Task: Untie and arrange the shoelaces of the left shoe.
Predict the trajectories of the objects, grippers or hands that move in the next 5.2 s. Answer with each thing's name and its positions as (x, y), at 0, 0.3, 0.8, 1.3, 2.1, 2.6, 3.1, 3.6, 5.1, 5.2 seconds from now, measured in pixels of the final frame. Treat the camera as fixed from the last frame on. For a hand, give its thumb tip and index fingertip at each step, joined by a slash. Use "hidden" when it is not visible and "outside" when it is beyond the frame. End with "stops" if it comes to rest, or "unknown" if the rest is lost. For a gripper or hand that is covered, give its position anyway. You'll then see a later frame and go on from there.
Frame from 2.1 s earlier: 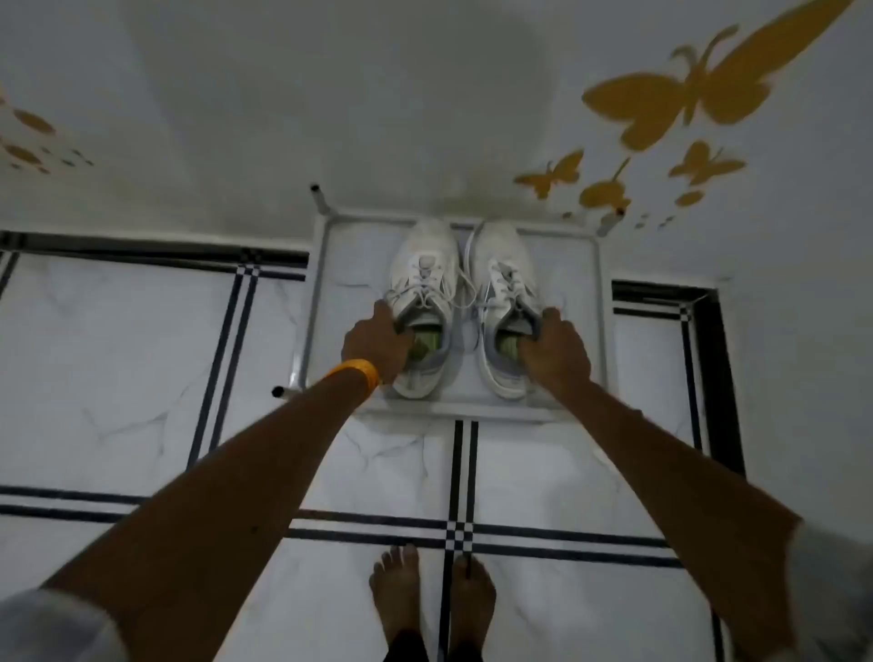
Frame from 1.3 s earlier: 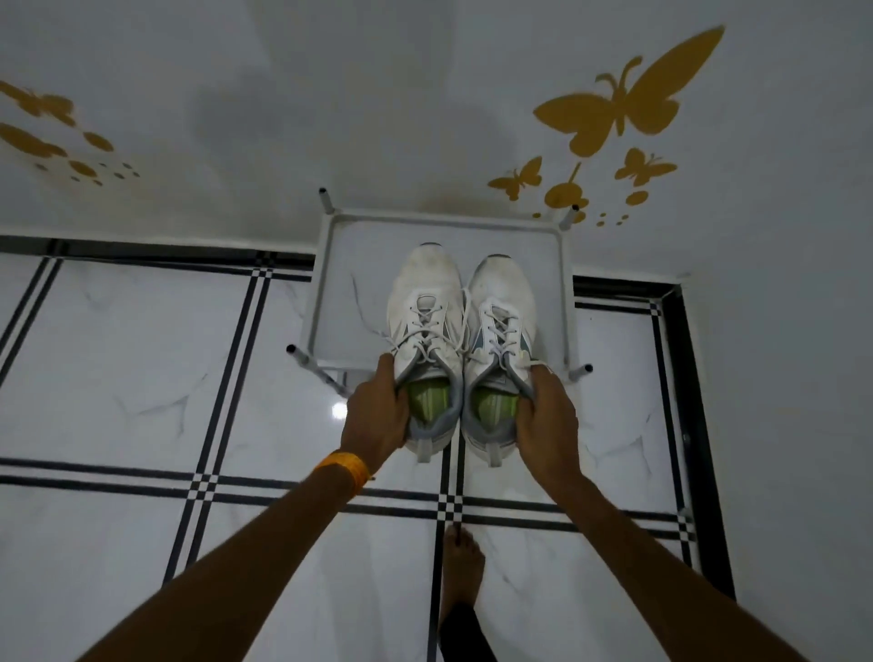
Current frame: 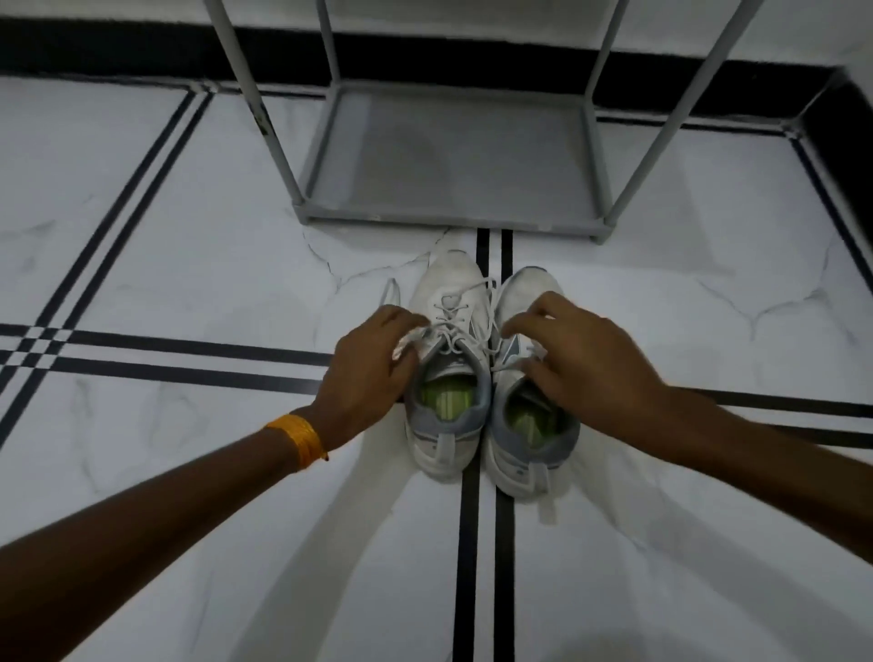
white sneaker with green insole: (447, 364) (448, 372) (443, 379) (438, 392) (439, 399) (435, 402) (434, 397) (438, 386) (449, 369) (444, 375)
left hand: (416, 339)/(425, 322) (426, 341)/(421, 350) (447, 357)/(404, 366) (400, 282)/(352, 304) (479, 183)/(471, 220) (446, 198)/(460, 139) (463, 191)/(450, 222) (385, 226)/(381, 217) (391, 360)/(399, 350) (393, 363)/(397, 354)
right hand: (521, 355)/(504, 328) (487, 344)/(481, 350) (462, 364)/(511, 370) (516, 289)/(553, 303) (455, 239)/(495, 246) outside (453, 171)/(463, 184) (526, 240)/(538, 254) (496, 363)/(505, 374) (493, 367)/(504, 381)

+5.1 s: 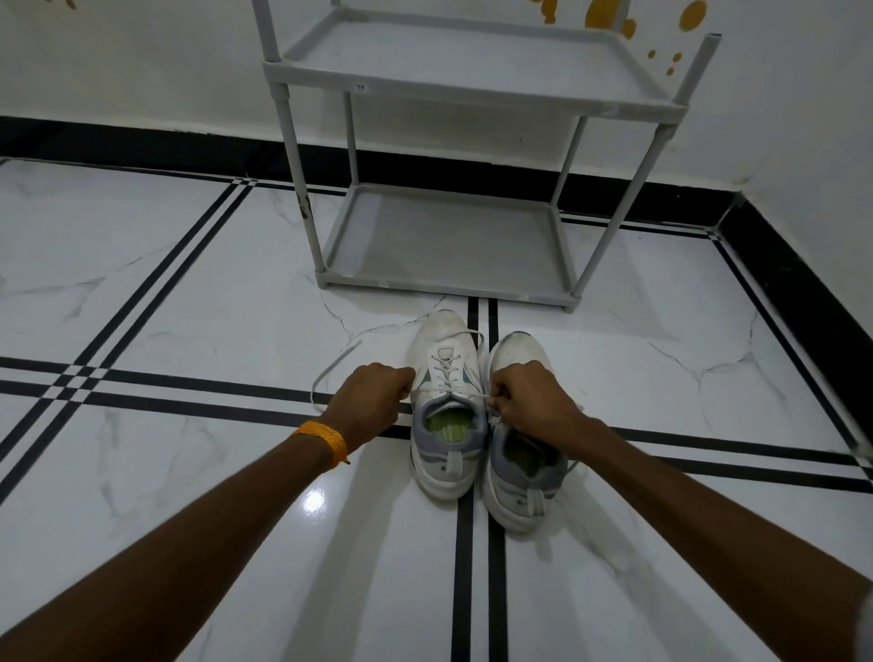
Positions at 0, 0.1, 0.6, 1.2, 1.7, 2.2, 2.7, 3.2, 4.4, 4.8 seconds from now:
left hand: (398, 397)/(405, 388) (399, 399)/(403, 392) (411, 388)/(406, 390) (439, 361)/(444, 355) (453, 360)/(438, 345) (459, 364)/(425, 341) (458, 362)/(453, 362) (448, 381)/(449, 368) (410, 375)/(411, 379) (407, 371)/(404, 376)
right hand: (487, 400)/(495, 407) (484, 401)/(494, 411) (448, 371)/(441, 355) (446, 380)/(442, 357) (444, 388)/(444, 357) (443, 386)/(441, 353) (456, 381)/(456, 371) (458, 377)/(454, 368) (492, 396)/(497, 406) (491, 386)/(496, 399)

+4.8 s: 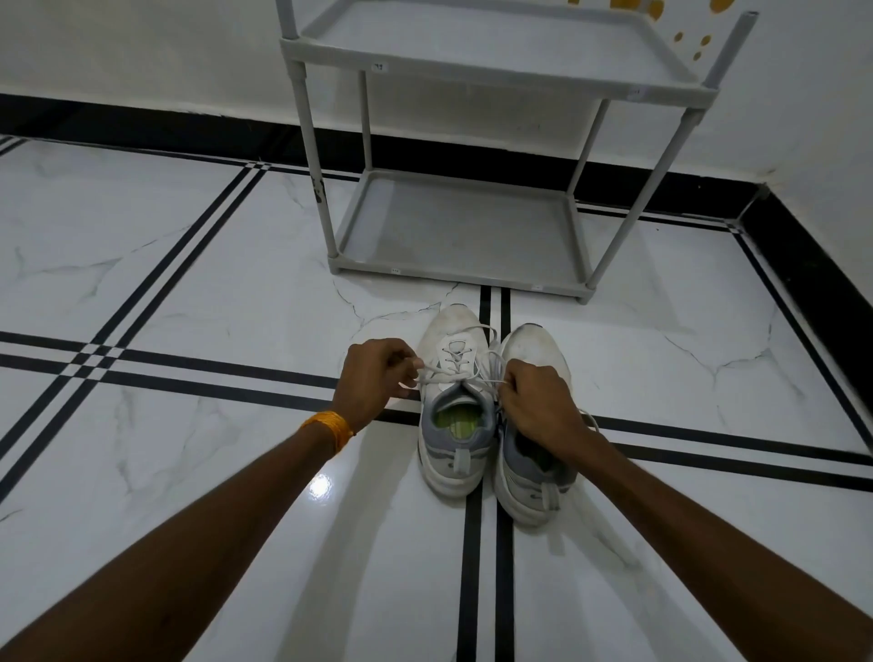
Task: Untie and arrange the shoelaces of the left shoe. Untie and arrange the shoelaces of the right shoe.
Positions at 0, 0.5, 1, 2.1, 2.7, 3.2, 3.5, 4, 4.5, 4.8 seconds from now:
white sneaker with green insole: (456, 400) (457, 400) (454, 400) (452, 401) (455, 399) (454, 402) (449, 406) (389, 407) (400, 408) (400, 408)
left hand: (419, 358)/(416, 363) (431, 368)/(411, 371) (400, 360)/(391, 359) (453, 376)/(444, 367) (418, 322)/(428, 288) (435, 401)/(446, 378) (426, 415)/(434, 385) (371, 398)/(369, 381) (539, 413)/(537, 406) (526, 409)/(518, 407)
right hand: (504, 376)/(508, 388) (504, 383)/(511, 393) (512, 389)/(511, 374) (479, 389)/(487, 387) (483, 382)/(481, 386) (491, 407)/(495, 397) (488, 405)/(493, 397) (425, 407)/(432, 402) (571, 416)/(579, 430) (580, 416)/(570, 418)

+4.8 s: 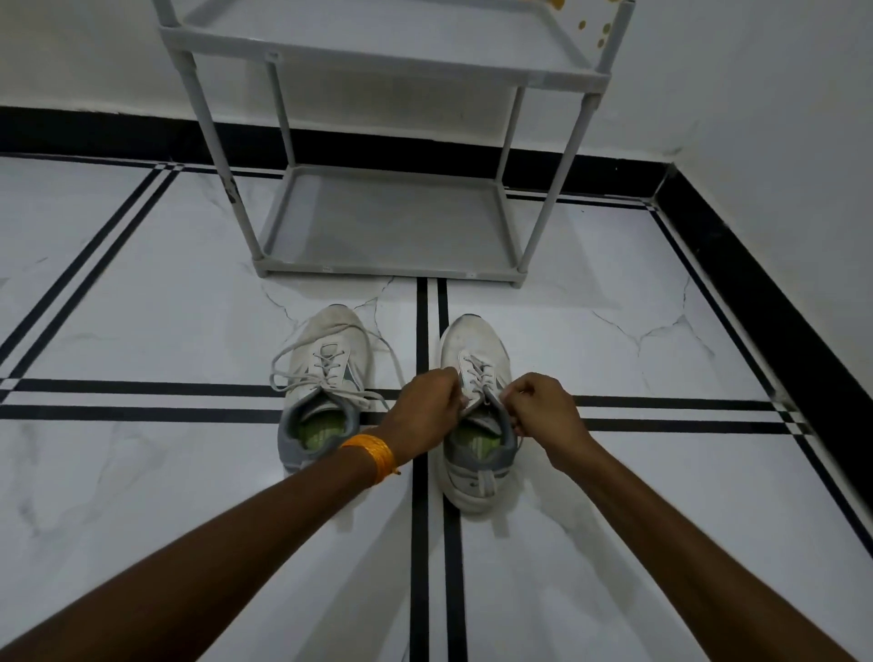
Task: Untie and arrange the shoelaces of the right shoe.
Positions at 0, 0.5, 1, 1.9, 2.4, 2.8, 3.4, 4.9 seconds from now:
white sneaker with green insole: (475, 412) (472, 412) (458, 410) (434, 415) stops
left hand: (462, 395)/(455, 394) (458, 400)/(455, 392) (446, 409)/(423, 410) (485, 347)/(457, 340) (463, 281)/(449, 296) (457, 316)/(456, 264) (446, 294)/(441, 298) (408, 396)/(416, 396)
right hand: (514, 396)/(505, 399) (476, 400)/(507, 404) (460, 403)/(493, 410) (441, 250)/(452, 278) (454, 293)/(459, 304) (464, 170)/(454, 195) (475, 282)/(478, 274) (469, 391)/(471, 398)

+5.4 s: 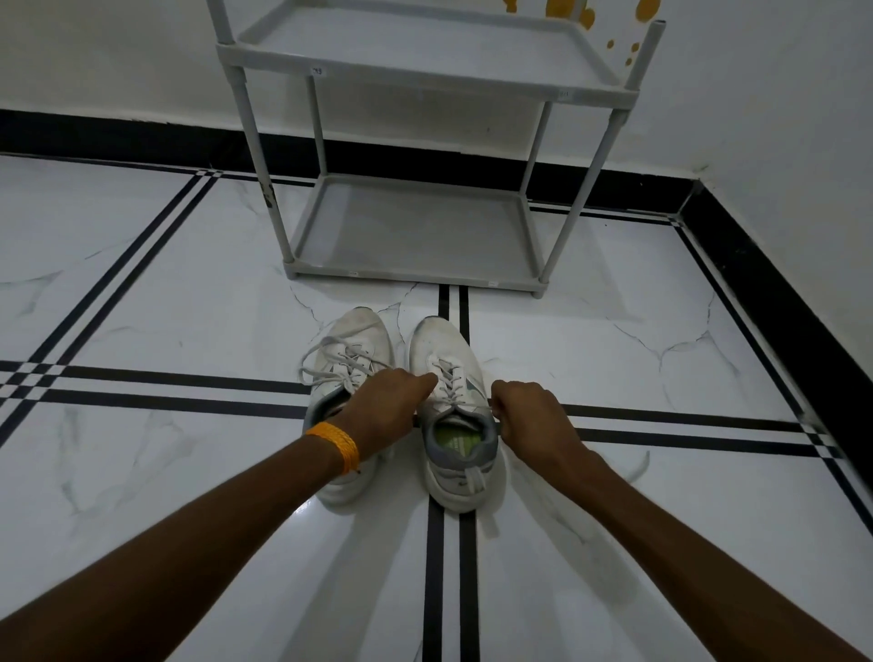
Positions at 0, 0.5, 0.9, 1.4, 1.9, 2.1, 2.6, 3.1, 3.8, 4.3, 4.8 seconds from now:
left hand: (414, 408)/(422, 391) (409, 406)/(419, 390) (409, 413)/(416, 393) (440, 377)/(442, 394) (448, 370)/(453, 365) (454, 374)/(456, 366) (459, 373)/(457, 365) (466, 379)/(441, 354) (456, 381)/(440, 383) (457, 384)/(447, 378) (454, 384)/(461, 386)
right hand: (503, 411)/(500, 410) (464, 377)/(455, 392) (451, 388)/(447, 375) (449, 386)/(451, 366) (453, 398)/(449, 366) (454, 398)/(450, 366) (452, 398)/(448, 368) (449, 399)/(448, 368) (460, 391)/(466, 382) (459, 389)/(456, 381) (468, 400)/(469, 393)

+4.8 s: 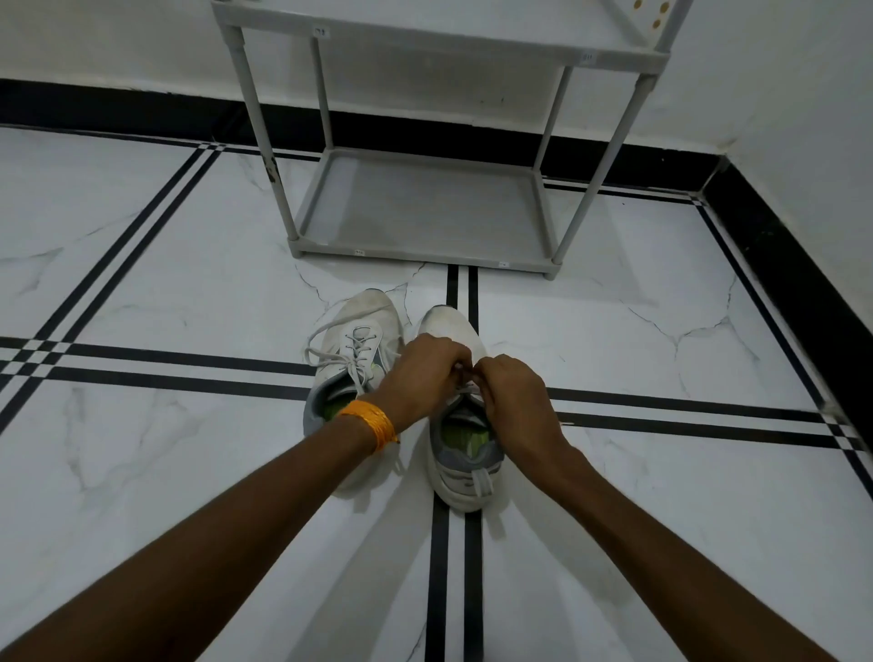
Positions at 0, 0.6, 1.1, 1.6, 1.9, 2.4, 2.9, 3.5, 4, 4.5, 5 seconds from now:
white sneaker with green insole: (352, 382) (352, 382) (352, 382) (352, 382) (352, 382) (352, 382) (352, 382) (352, 382) (352, 382) (352, 382) (279, 396)
white sneaker with green insole: (461, 408) (460, 408) (460, 402) (463, 402) (370, 387) (437, 395) (435, 395) (439, 397) (439, 398) (440, 400) (430, 396)
left hand: (463, 368)/(470, 371) (463, 370)/(458, 378) (420, 364)/(417, 368) (395, 375)/(387, 375) (344, 382)/(333, 385) (390, 391)/(388, 394) (391, 377)/(388, 379) (365, 373)/(364, 382) (366, 377)/(362, 385) (322, 327)/(322, 306) (317, 366)/(281, 358)
right hand: (477, 385)/(478, 378) (462, 381)/(468, 351) (516, 397)/(523, 402) (523, 402)/(528, 409) (588, 441)/(589, 447) (456, 389)/(464, 383) (455, 366)/(452, 371) (495, 387)/(496, 405) (495, 386)/(495, 406) (466, 382)/(469, 369) (451, 406)/(452, 375)

